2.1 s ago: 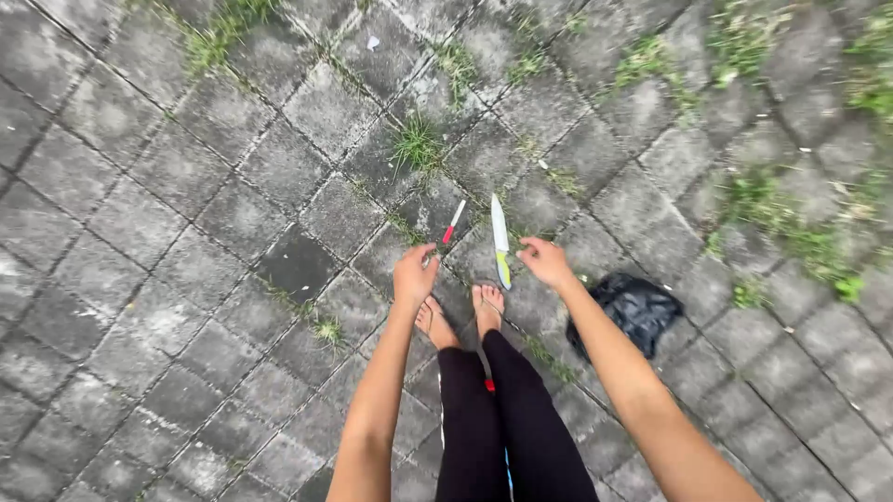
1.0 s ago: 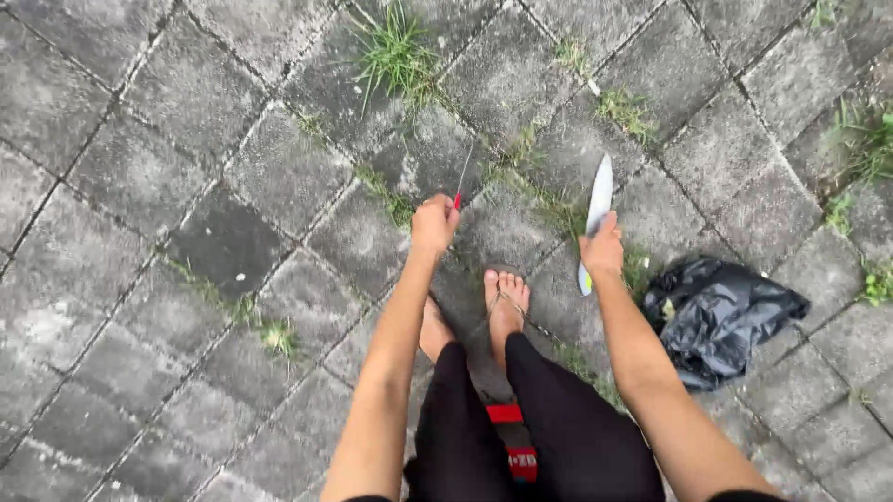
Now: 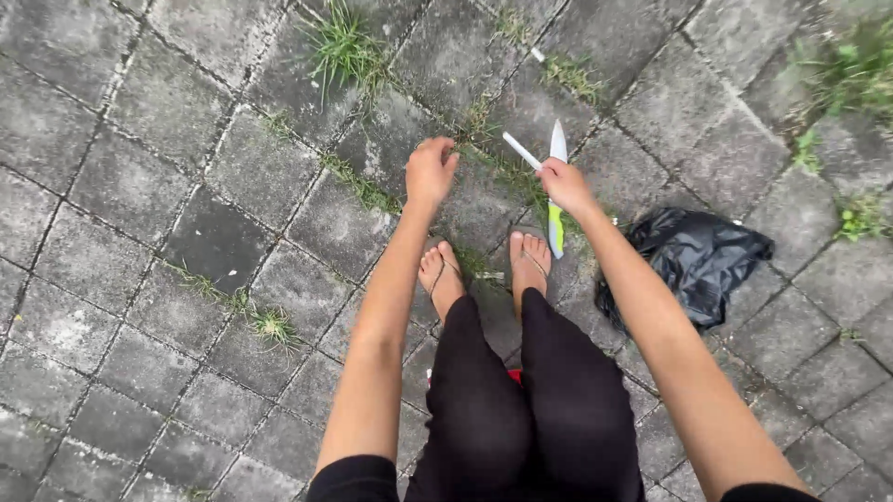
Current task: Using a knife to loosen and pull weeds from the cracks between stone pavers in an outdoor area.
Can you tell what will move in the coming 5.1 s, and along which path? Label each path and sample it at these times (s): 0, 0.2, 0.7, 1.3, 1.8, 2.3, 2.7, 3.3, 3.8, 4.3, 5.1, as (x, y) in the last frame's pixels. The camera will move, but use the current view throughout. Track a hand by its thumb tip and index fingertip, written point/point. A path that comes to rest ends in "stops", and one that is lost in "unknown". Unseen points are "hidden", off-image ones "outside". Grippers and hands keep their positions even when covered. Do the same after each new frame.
small red-handled knife: (534, 162) (527, 157) (501, 146) (500, 162) (496, 163) (496, 167) (500, 164) (494, 165) (489, 165) (501, 173) (492, 165)
right hand: (542, 170)/(536, 176) (532, 159)/(528, 157) (508, 157)/(497, 144) (502, 170)/(499, 174) (501, 171)/(495, 175) (500, 174)/(496, 177) (505, 171)/(500, 175) (497, 174)/(496, 180) (496, 168)/(489, 174) (504, 174)/(504, 180) (493, 167)/(490, 172)

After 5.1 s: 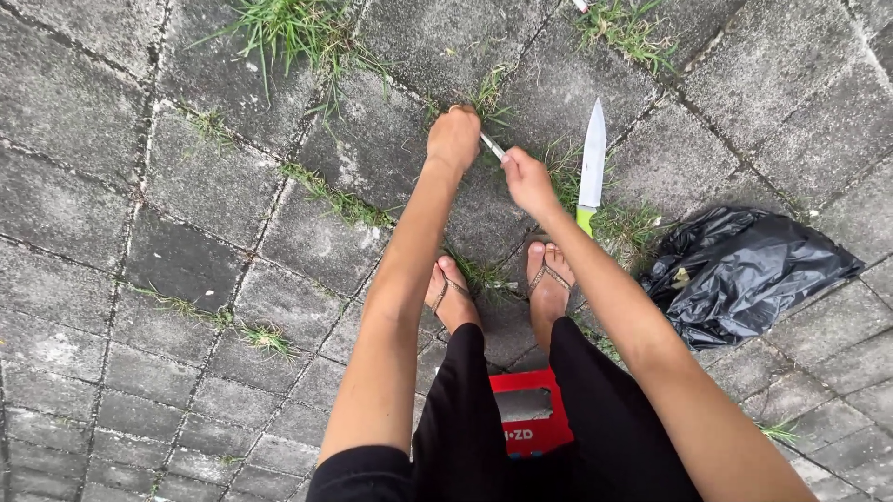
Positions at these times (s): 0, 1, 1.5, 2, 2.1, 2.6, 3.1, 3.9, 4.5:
small weed tuft: (483, 100) (476, 109) (478, 109) (480, 116) (480, 115) (480, 114) (470, 112) stops
left hand: (467, 142)/(461, 124) (467, 135)/(492, 121) (465, 133)/(467, 129) (466, 128)/(466, 126) (467, 127)/(466, 126) (467, 140)/(463, 130) (466, 141)/(459, 136) (466, 139)/(461, 139) (468, 142)/(453, 135)

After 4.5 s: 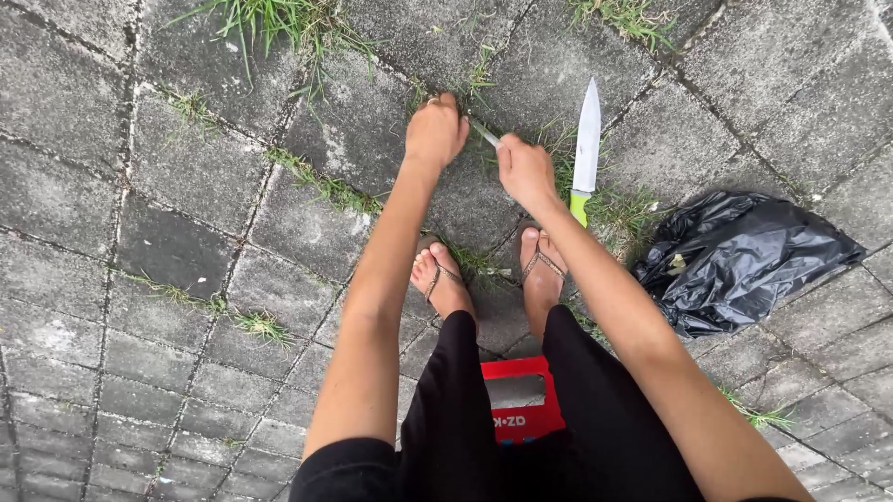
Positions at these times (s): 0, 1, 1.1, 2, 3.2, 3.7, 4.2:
small red-handled knife: (494, 141) (476, 136) (474, 133) (438, 113) (451, 102) (505, 152) (492, 152)
left hand: (465, 124)/(449, 117) (399, 88)/(344, 41) (417, 112)/(379, 54) (408, 78)/(407, 85) (380, 74)/(389, 70) (467, 149)/(472, 127) (446, 141)/(442, 123)
right hand: (495, 154)/(494, 159) (487, 142)/(478, 156) (485, 139)/(475, 152) (448, 123)/(438, 132) (464, 113)/(454, 125) (511, 164)/(508, 164) (500, 163)/(494, 169)

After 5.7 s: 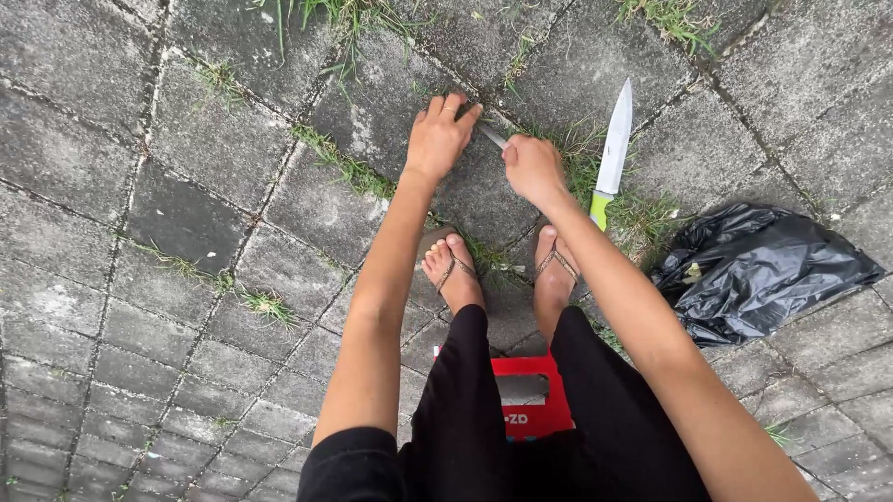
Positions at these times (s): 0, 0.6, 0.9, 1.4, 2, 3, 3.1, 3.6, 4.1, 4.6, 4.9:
small red-handled knife: (502, 142) (517, 124) (557, 102) (553, 95) (532, 109) (536, 101) (536, 101) (533, 99) (538, 103) (532, 102) (557, 89)
left hand: (469, 127)/(478, 106) (437, 95)/(451, 87) (456, 89)/(470, 30) (494, 78)/(506, 66) (503, 68)/(504, 68) (494, 69)/(520, 44) (499, 72)/(521, 52) (487, 67)/(499, 59) (505, 77)/(523, 57) (503, 76)/(511, 65) (483, 15)/(481, 23)
right hand: (512, 151)/(505, 166) (526, 138)/(513, 147) (566, 115)/(550, 120) (560, 103)/(554, 96) (540, 114)/(531, 109) (545, 110)/(531, 113) (546, 109)/(531, 112) (542, 113)/(524, 114) (546, 112)/(530, 113) (537, 114)/(522, 112) (566, 100)/(549, 98)

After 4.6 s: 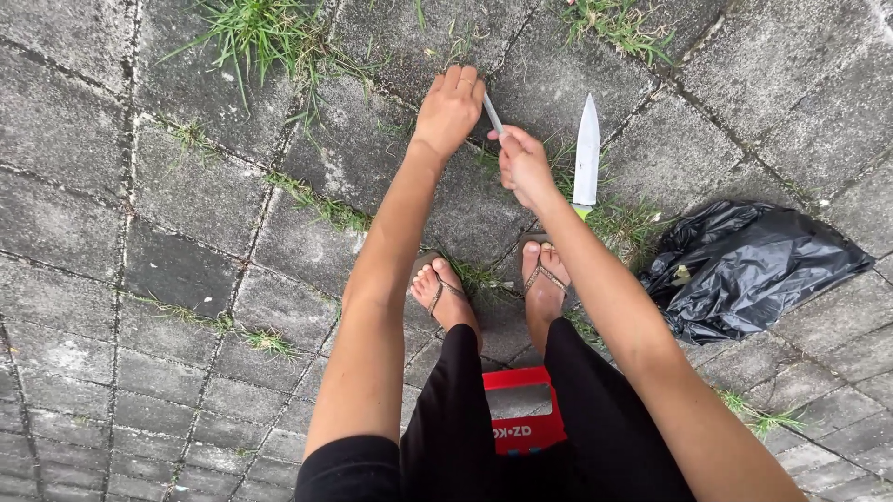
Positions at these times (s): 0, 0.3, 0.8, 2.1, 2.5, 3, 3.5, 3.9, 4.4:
small red-handled knife: (497, 124) (519, 109) (485, 143) (474, 159) (406, 195) (422, 211) (395, 191) (398, 94) (376, 64)
left hand: (467, 100)/(474, 88) (435, 48)/(435, 55) (458, 113)/(445, 76) (399, 199)/(378, 170) (393, 214)/(377, 187) (376, 200)/(375, 197) (340, 191)/(324, 175) (351, 129)/(341, 110) (325, 44)/outside
right hand: (503, 135)/(488, 134) (529, 120)/(513, 119) (492, 150)/(484, 154) (485, 166)/(479, 155) (414, 204)/(412, 201) (427, 220)/(425, 213) (404, 195)/(399, 195) (414, 100)/(405, 111) (388, 73)/(378, 64)

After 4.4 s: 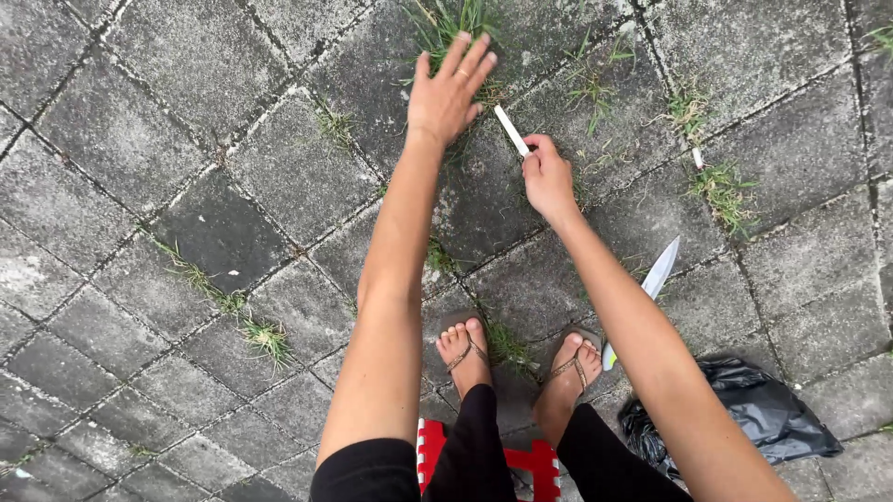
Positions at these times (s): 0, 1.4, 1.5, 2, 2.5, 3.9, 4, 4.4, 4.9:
small red-handled knife: (520, 144) (481, 113) (476, 110) (491, 110) (474, 120) (551, 111) (547, 112) (501, 95) (495, 95)
large tuft of long green grass: (458, 39) (464, 65) (466, 67) (467, 67) (469, 69) (457, 55) (469, 33) hidden hidden
left hand: (484, 110)/(497, 56) (456, 69)/(453, 89) (458, 71)/(454, 91) (455, 71)/(452, 93) (457, 74)/(452, 96) (480, 95)/(511, 57) (471, 96)/(490, 59) (447, 77)/(453, 73) (460, 78)/(463, 97)
right hand: (529, 155)/(520, 144) (488, 127)/(474, 133) (481, 126)/(472, 133) (495, 116)/(489, 127) (475, 119)/(472, 123) (558, 123)/(547, 133) (555, 126)/(545, 133) (508, 104)/(507, 120) (504, 98)/(501, 117)

